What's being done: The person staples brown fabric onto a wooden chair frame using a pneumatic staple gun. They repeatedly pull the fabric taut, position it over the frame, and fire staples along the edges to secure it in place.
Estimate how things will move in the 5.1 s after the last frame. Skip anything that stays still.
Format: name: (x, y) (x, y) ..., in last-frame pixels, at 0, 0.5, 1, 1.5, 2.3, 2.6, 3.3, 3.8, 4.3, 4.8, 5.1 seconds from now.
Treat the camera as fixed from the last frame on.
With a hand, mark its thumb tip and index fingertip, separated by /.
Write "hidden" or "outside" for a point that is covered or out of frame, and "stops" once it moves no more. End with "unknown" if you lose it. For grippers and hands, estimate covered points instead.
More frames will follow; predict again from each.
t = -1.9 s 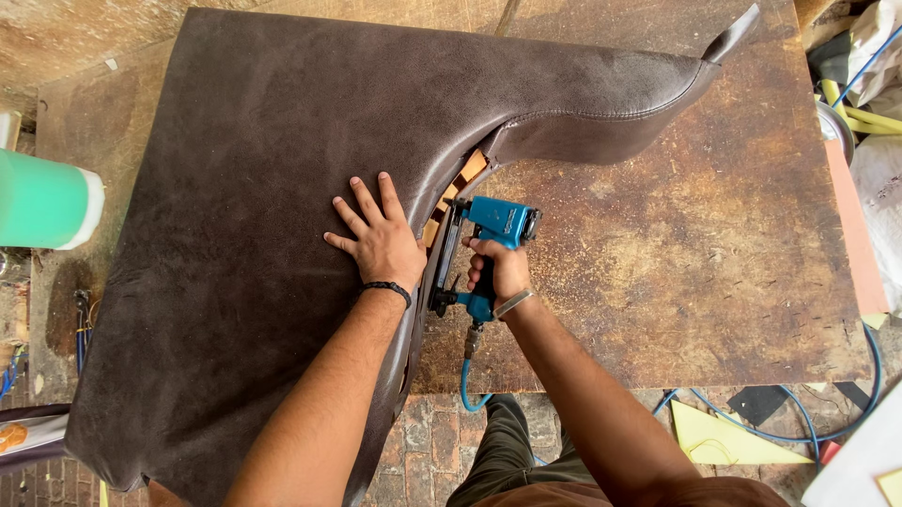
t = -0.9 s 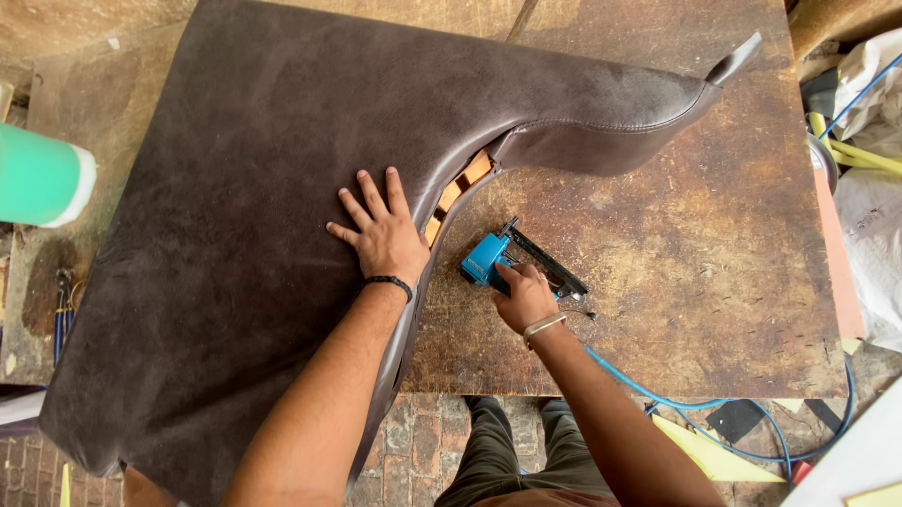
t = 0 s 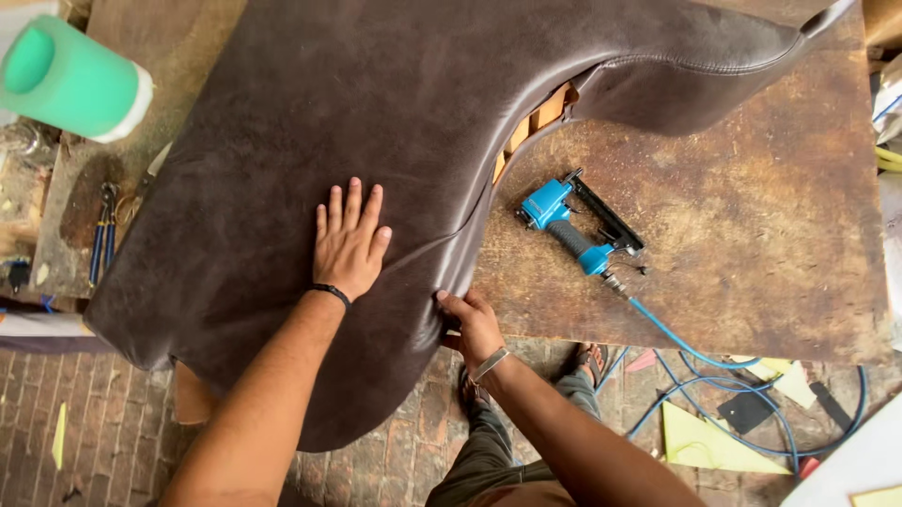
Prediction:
blue pneumatic staple gun: (575, 225) (575, 225) (575, 225) (575, 225) (590, 212) (530, 293) (549, 275) (545, 222) (544, 235) (528, 261) (543, 276)
brown leather fabric cover: (359, 176) (347, 153) (351, 145) (355, 157) (331, 138) stops
left hand: (386, 224)/(373, 180) (406, 206)/(392, 163) (424, 181)/(402, 136) (479, 220)/(455, 168) (456, 270)/(434, 203) (456, 271)/(432, 203) (486, 195)/(438, 141) (476, 203)/(440, 135) (470, 227)/(452, 143) (454, 273)/(431, 205) (444, 281)/(407, 232)
right hand: (444, 291)/(441, 295) (483, 259)/(468, 271) (480, 269)/(460, 276) (476, 282)/(459, 287) (564, 239)/(584, 208) (506, 308)/(499, 301) (523, 286)/(516, 281) (514, 236)/(510, 231) (516, 248)/(511, 244) (506, 272)/(499, 269) (519, 279)/(520, 285)

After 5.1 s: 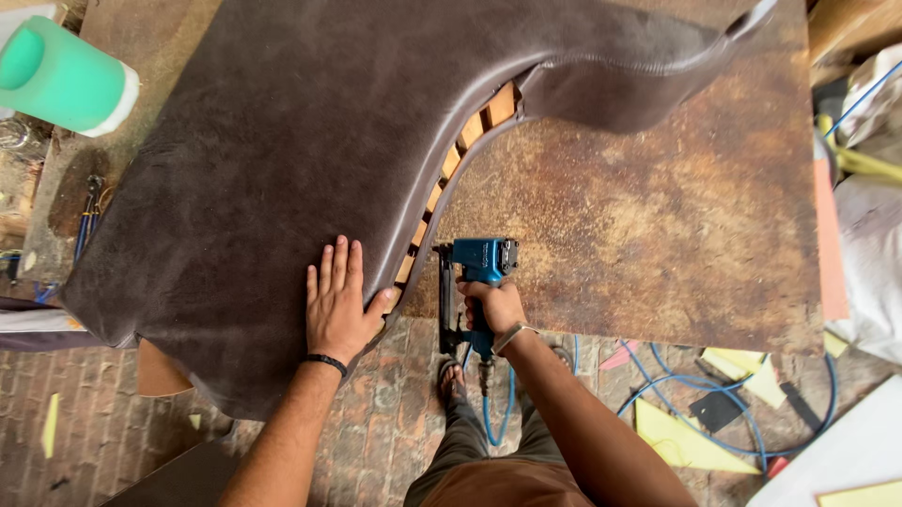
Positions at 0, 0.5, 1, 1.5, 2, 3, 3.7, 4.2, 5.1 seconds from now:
blue pneumatic staple gun: (475, 282) (360, 244) (280, 200) (323, 201) (323, 201) (323, 201) (323, 201) (323, 201) (333, 233)
brown leather fabric cover: (289, 148) (289, 148) (289, 148) (311, 171) (318, 152) (301, 177) (313, 178) (305, 172) (316, 128)
left hand: (388, 288)/(351, 241) (377, 300)/(351, 258) (355, 295)/(355, 276) (367, 300)/(365, 276) (320, 303)/(323, 257) (300, 291)/(324, 254) (330, 358)/(343, 304) (328, 352)/(332, 280) (321, 354)/(326, 283)
right hand: (461, 285)/(464, 291) (382, 281)/(373, 225) (333, 195)/(319, 172) (407, 75)/(431, 28) (413, 167)/(435, 124) (297, 369)/(287, 393) (332, 365)/(328, 371) (350, 339)/(347, 348) (325, 247)/(356, 204)

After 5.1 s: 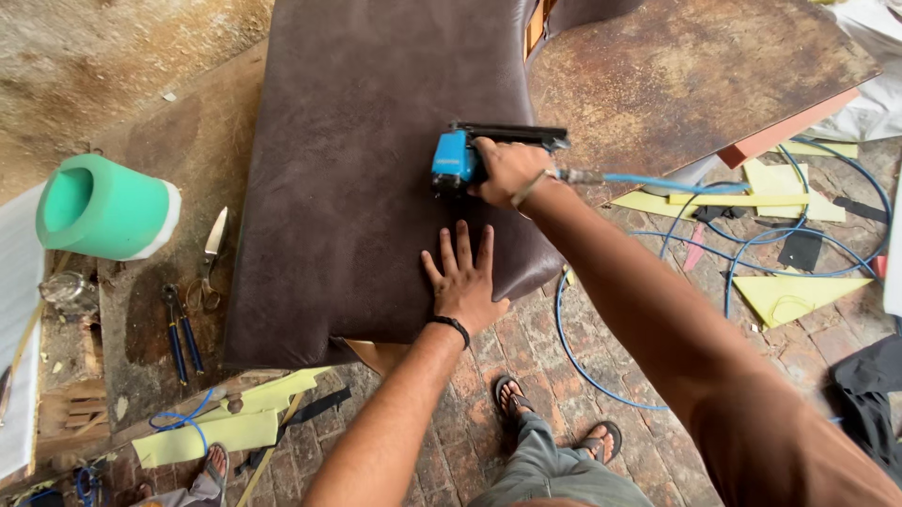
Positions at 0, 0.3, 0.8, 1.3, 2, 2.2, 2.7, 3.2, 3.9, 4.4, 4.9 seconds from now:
blue pneumatic staple gun: (482, 158) (588, 268) (541, 328) (538, 317) (592, 269) (584, 263) (588, 250) (615, 231) (612, 218) (598, 190) (591, 201)
left hand: (505, 302)/(485, 222) (505, 284)/(478, 203) (501, 282)/(484, 195) (494, 283)/(476, 197) (546, 218)/(546, 161) (537, 220)/(536, 159) (535, 218)/(528, 159) (539, 192)/(503, 125) (532, 176)/(509, 126) (527, 187)/(491, 130) (530, 196)/(495, 126)
right hand: (470, 188)/(481, 135) (566, 290)/(575, 264) (522, 344)/(517, 322) (520, 334)/(520, 311) (579, 295)/(569, 288) (575, 287)/(558, 272) (575, 278)/(557, 271) (597, 246)/(576, 241) (596, 234)/(573, 234) (584, 207)/(562, 206) (578, 216)/(559, 219)

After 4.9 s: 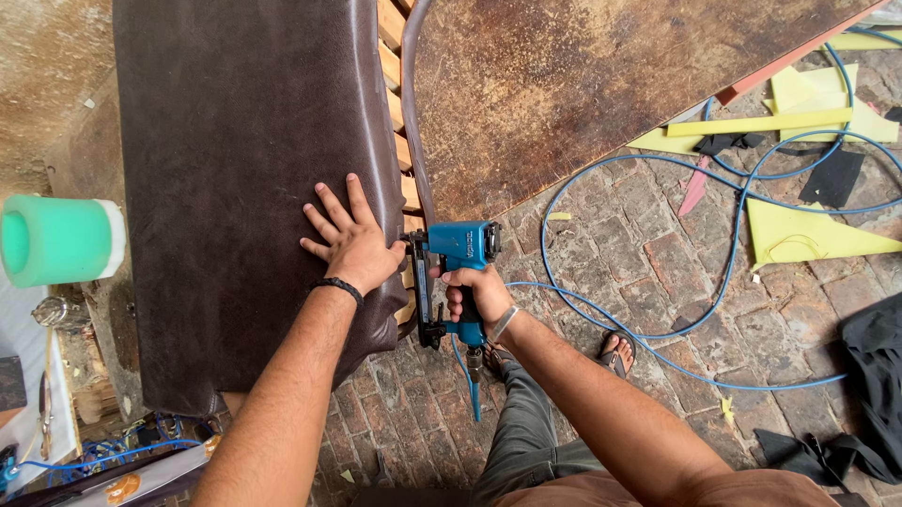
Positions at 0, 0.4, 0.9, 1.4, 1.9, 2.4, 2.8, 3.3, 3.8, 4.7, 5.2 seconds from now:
blue pneumatic staple gun: (454, 268) (472, 269) (466, 269) (472, 300) (468, 308) (466, 301) (483, 327) (443, 357) (424, 342) (426, 342) (448, 353)
left hand: (402, 249)/(349, 175) (401, 236)/(351, 168) (405, 241)/(357, 162) (397, 285)/(367, 208) (412, 259)/(394, 199) (415, 259)/(395, 203) (387, 331)/(395, 278) (388, 296)/(388, 284) (386, 291)/(387, 269) (387, 290)/(382, 263) (360, 270)/(364, 247)
right hand: (449, 278)/(436, 274) (464, 277)/(449, 273) (462, 284)/(445, 282) (470, 318)/(454, 307) (463, 317)/(442, 306) (458, 309)/(441, 303) (477, 334)/(455, 325) (440, 364)/(419, 348) (420, 348)/(405, 333) (424, 347)/(408, 336) (444, 357)/(428, 344)

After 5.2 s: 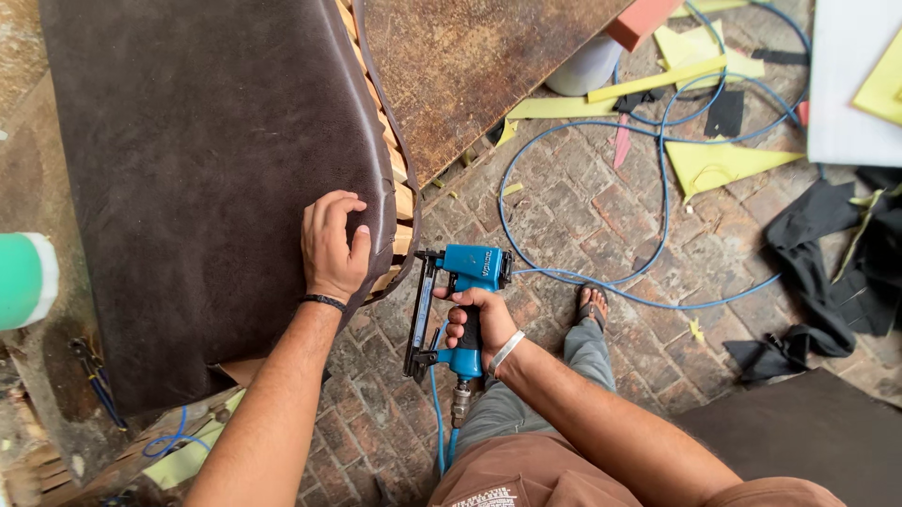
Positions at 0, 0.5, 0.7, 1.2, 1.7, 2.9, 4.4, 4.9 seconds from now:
blue pneumatic staple gun: (461, 296) (478, 305) (481, 317) (425, 345) (344, 386) (300, 320) (331, 328) (384, 278)
brown leather fabric cover: (211, 155) (211, 155) (211, 155) (211, 155) (211, 155) (211, 155) (211, 155) (184, 141)
left hand: (361, 229)/(360, 206) (330, 262)/(311, 220) (249, 290)/(218, 251) (282, 330)/(230, 251) (266, 319)/(209, 252) (250, 295)/(203, 229) (257, 287)/(221, 220) (295, 264)/(309, 223)
right hand: (459, 298)/(439, 294) (469, 318)/(458, 308) (466, 323)/(459, 313) (420, 382)/(427, 359) (333, 419)/(342, 404) (288, 351)/(292, 344) (309, 337)/(314, 335) (341, 269)/(361, 271)

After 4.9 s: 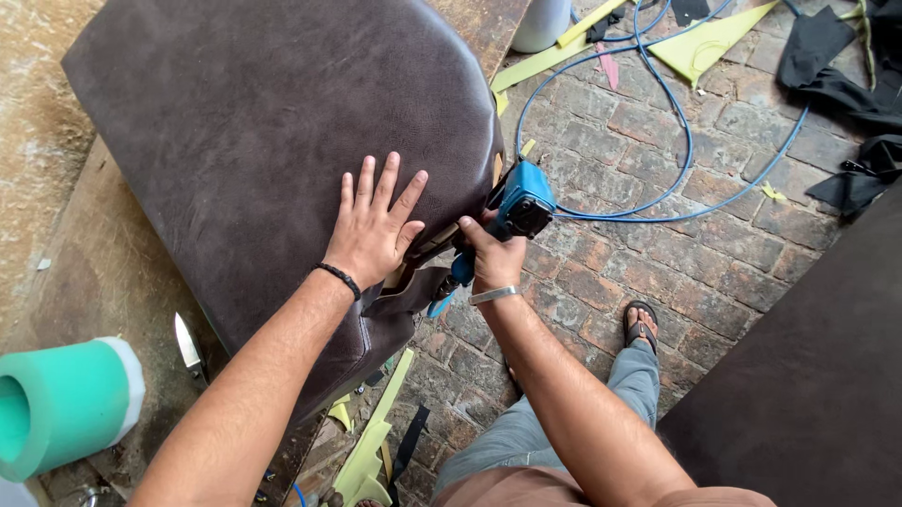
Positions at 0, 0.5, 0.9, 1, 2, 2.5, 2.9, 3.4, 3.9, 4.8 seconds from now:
blue pneumatic staple gun: (513, 211) (506, 209) (500, 202) (507, 215) (478, 254) (471, 266) (464, 268) (455, 279) (445, 277) (438, 289)
left hand: (425, 225)/(426, 174) (434, 236)/(429, 174) (450, 234)/(422, 151) (448, 231)/(421, 151) (435, 231)/(404, 147) (420, 232)/(399, 158) (406, 237)/(401, 157) (383, 281)/(367, 199) (393, 291)/(350, 230) (384, 278)/(337, 228)
right hand: (466, 221)/(486, 217) (458, 229)/(488, 219) (459, 225)/(479, 214) (477, 243)/(485, 239) (455, 278)/(464, 263) (452, 290)/(460, 281) (448, 294)/(460, 291) (445, 302)/(461, 297) (435, 304)/(441, 294) (426, 314)/(424, 310)

